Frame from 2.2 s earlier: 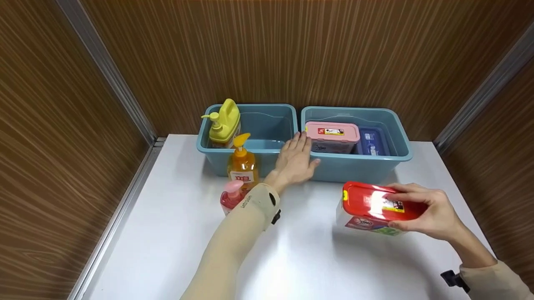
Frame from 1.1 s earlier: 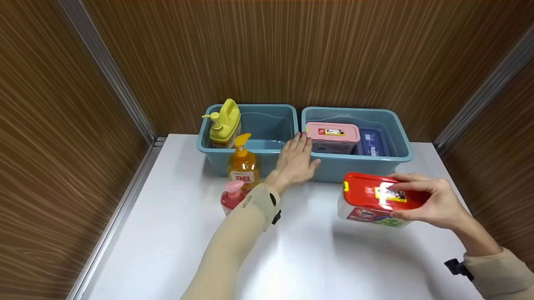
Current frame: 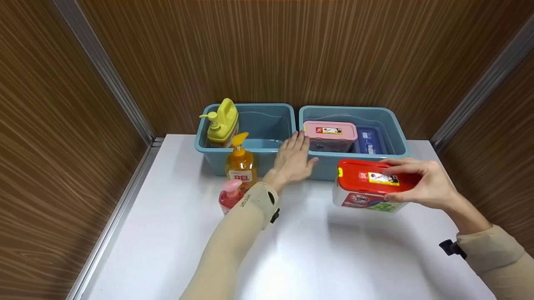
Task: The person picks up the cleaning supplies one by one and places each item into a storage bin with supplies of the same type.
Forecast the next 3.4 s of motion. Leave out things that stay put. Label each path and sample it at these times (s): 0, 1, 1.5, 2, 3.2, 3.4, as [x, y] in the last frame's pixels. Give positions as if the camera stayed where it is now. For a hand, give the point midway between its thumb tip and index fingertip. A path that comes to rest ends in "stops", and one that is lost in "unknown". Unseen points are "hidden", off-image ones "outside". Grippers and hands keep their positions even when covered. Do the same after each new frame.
detergent box with red lid: [374, 185] [375, 169] [374, 159] [370, 151] [363, 135] [361, 132]
right hand: [389, 181] [390, 164] [390, 154] [385, 144] [377, 126] [377, 122]

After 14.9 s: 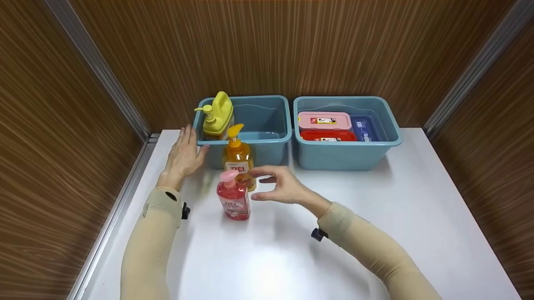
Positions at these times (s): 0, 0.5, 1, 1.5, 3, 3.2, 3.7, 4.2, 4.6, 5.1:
pink pump soap bottle: [234, 198] [234, 198] [233, 198] [233, 198] [245, 196] [247, 192] [256, 183] [267, 168] [277, 156] [280, 139]
right hand: [255, 183] [240, 187] [240, 188] [239, 188] [249, 185] [252, 181] [261, 170] [274, 155] [283, 141] [286, 125]

